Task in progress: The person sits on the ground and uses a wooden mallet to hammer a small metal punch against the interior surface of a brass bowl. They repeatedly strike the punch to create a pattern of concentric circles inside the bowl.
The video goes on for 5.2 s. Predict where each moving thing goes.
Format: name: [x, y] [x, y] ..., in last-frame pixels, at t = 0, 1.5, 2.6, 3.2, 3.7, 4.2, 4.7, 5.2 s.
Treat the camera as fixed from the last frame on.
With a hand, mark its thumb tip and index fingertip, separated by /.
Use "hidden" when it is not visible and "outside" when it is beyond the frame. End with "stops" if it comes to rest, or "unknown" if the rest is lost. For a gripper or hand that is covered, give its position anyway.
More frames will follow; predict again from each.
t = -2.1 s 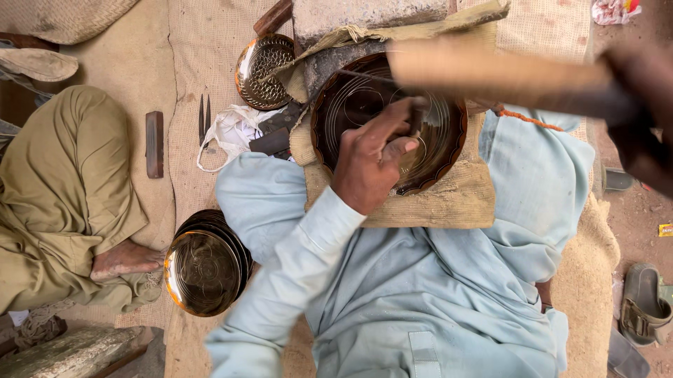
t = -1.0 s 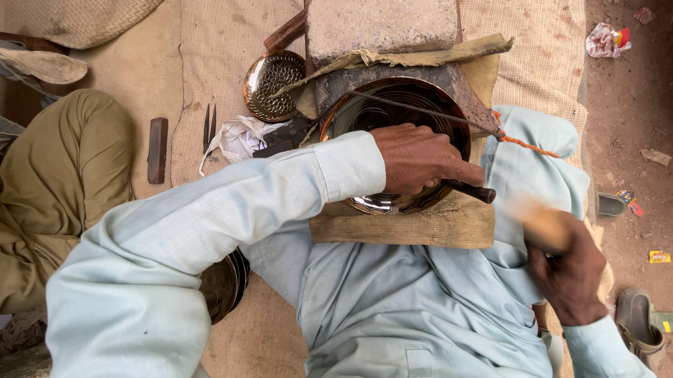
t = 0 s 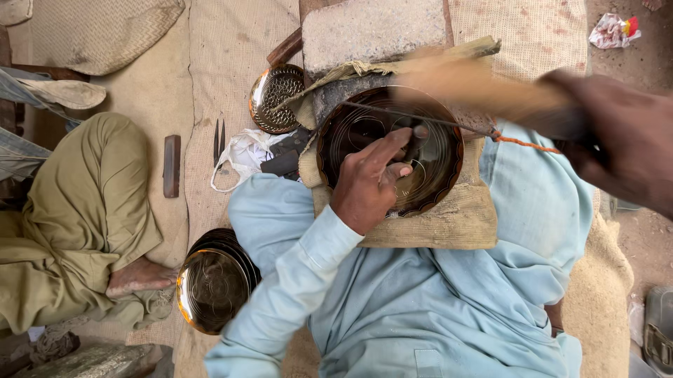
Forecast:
wooden mallet stick: [500, 97] [433, 86] [550, 221] [560, 198] [572, 197] [523, 107] [442, 81] [451, 91]
small metal punch: [414, 145] [391, 149] [465, 203] [473, 178] [470, 179] [415, 142] [392, 143] [381, 151]
left hand: [401, 165]/[408, 127] [408, 166]/[384, 133] [412, 196]/[479, 198] [431, 175]/[500, 178] [425, 169]/[492, 172] [407, 161]/[413, 119] [407, 164]/[390, 130] [407, 157]/[378, 142]
right hand: [549, 142]/[532, 92] [560, 98]/[547, 64] [559, 208]/[575, 210] [551, 212]/[581, 207] [561, 196]/[583, 184] [567, 136]/[578, 88] [548, 100]/[518, 51] [530, 91]/[498, 41]

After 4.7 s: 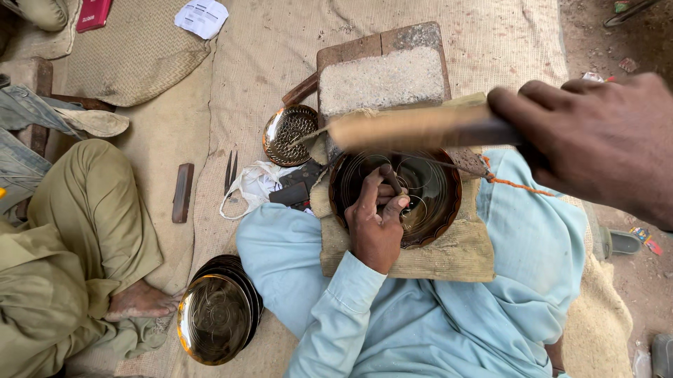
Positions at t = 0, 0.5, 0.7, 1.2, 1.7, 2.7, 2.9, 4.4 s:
wooden mallet stick: [436, 128] [444, 138] [406, 129] [476, 153] [525, 218] [547, 185] [488, 155] [382, 122]
small metal punch: [392, 181] [382, 187] [382, 185] [411, 190] [449, 203] [396, 176] [399, 185] [382, 189]
left hand: [405, 199]/[390, 169] [405, 193]/[379, 179] [407, 194]/[378, 176] [417, 196]/[408, 166] [422, 212]/[464, 186] [411, 197]/[401, 161] [414, 202]/[397, 169] [405, 199]/[383, 179]
right hand: [530, 149]/[502, 107] [513, 142]/[484, 99] [506, 138]/[482, 94] [546, 164]/[540, 130] [550, 242]/[573, 222] [541, 221]/[571, 202] [543, 178]/[537, 138] [500, 116]/[479, 93]

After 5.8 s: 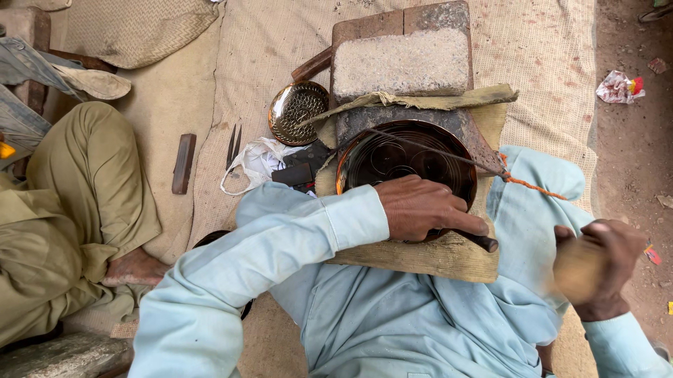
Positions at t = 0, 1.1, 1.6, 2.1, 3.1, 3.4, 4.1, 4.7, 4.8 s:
wooden mallet stick: [580, 269] [521, 111] [436, 91] [423, 139] [533, 145] [526, 179] [500, 105] [408, 157] [388, 156]
small metal punch: [477, 239] [424, 168] [407, 172] [396, 177] [443, 171] [456, 178] [426, 173] [386, 189] [383, 187]
left hand: [425, 220]/[486, 233] [420, 188]/[421, 151] [419, 189]/[405, 160] [416, 190]/[398, 170] [414, 184]/[446, 150] [419, 190]/[461, 163] [416, 190]/[428, 155] [407, 195]/[388, 180] [406, 196]/[385, 179]
right hand: [561, 233]/[582, 224] [572, 147]/[562, 128] [529, 145]/[518, 106] [503, 148]/[483, 99] [550, 193]/[568, 165] [539, 211]/[566, 193] [537, 178]/[535, 134] [479, 152]/[469, 119] [480, 152]/[464, 115]

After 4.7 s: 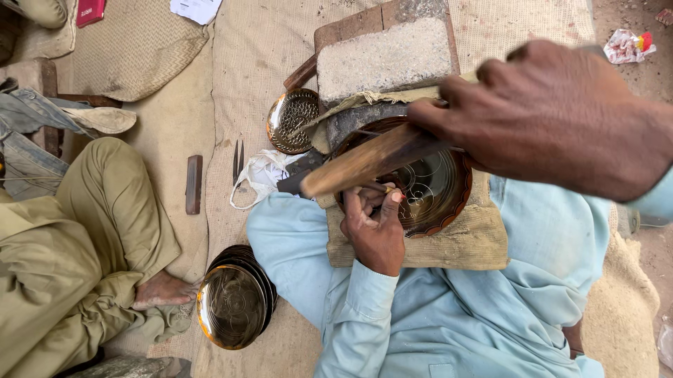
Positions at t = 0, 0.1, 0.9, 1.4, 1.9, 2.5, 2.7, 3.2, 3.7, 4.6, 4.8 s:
wooden mallet stick: [389, 153] [368, 155] [452, 139] [569, 191] [499, 143] [414, 134] [443, 142] [512, 184] [464, 132] [375, 154] [390, 145]
small metal punch: [375, 187] [372, 185] [406, 172] [450, 183] [370, 176] [387, 175] [399, 177] [436, 185] [379, 175] [365, 190] [375, 184]
left hand: [397, 190]/[377, 178] [396, 191]/[373, 177] [413, 183]/[403, 154] [420, 195]/[457, 166] [393, 181]/[370, 165] [401, 182]/[376, 156] [407, 183]/[396, 158] [414, 199]/[439, 166] [394, 189]/[376, 162] [390, 190]/[369, 187] [396, 190]/[377, 180]
right hand: [457, 139]/[443, 107] [457, 139]/[436, 104] [530, 146]/[527, 104] [551, 216]/[564, 184] [541, 169]/[539, 132] [493, 122]/[474, 90] [520, 143]/[511, 110] [542, 209]/[557, 184] [526, 140]/[508, 102] [445, 135]/[404, 102] [464, 134]/[436, 97]

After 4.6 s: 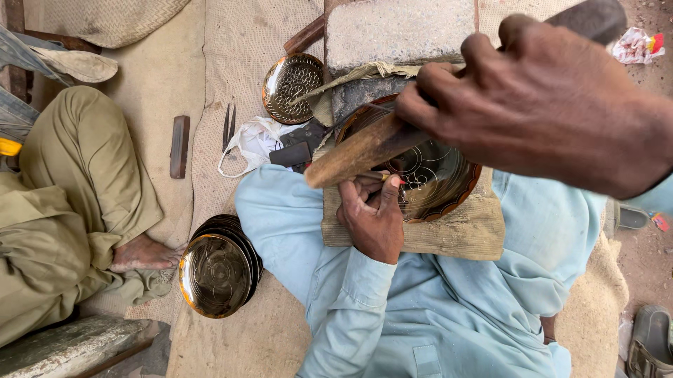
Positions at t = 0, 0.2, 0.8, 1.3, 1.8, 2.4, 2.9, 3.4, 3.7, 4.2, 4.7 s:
wooden mallet stick: [389, 138] [406, 129] [499, 127] [522, 167] [556, 251] [593, 249] [527, 189] [395, 69] [444, 124] [523, 140] [536, 221]
small metal punch: [370, 174] [381, 169] [417, 162] [436, 163] [462, 200] [466, 196] [438, 168] [379, 174] [396, 168] [424, 160] [458, 194]
left hand: [397, 176]/[375, 171] [403, 177]/[384, 165] [411, 184]/[418, 145] [418, 182]/[439, 148] [422, 200]/[476, 187] [423, 200]/[483, 188] [421, 182]/[441, 156] [409, 179]/[383, 173] [413, 181]/[391, 155] [418, 186]/[423, 145] [427, 198]/[475, 180]
right hand: [469, 124]/[428, 82] [489, 125]/[465, 80] [572, 170]/[567, 132] [563, 208]/[586, 171] [526, 273]/[550, 245] [536, 261]/[573, 244] [556, 236]/[571, 198] [530, 114]/[493, 63] [547, 131]/[517, 79] [578, 182]/[581, 140] [552, 247]/[568, 223]

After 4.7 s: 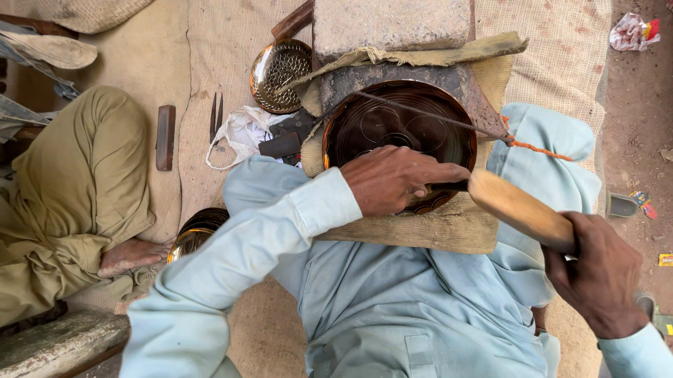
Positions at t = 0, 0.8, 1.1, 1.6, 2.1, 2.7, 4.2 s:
wooden mallet stick: [528, 212] [596, 197] [522, 146] [444, 116] [443, 118] [515, 149] [516, 168]
small metal punch: [450, 186] [464, 177] [419, 162] [379, 166] [398, 163] [419, 166] [434, 163]
left hand: [419, 190]/[467, 172] [426, 191]/[475, 164] [421, 177]/[433, 138] [408, 172]/[381, 166] [414, 173]/[392, 147] [424, 176]/[426, 133] [417, 187]/[448, 141]
right hand: [544, 238]/[560, 214] [564, 221]/[590, 206] [585, 172]/[583, 128] [550, 109]/[523, 58] [564, 105]/[525, 64] [581, 174]/[599, 124] [498, 227]/[535, 200]

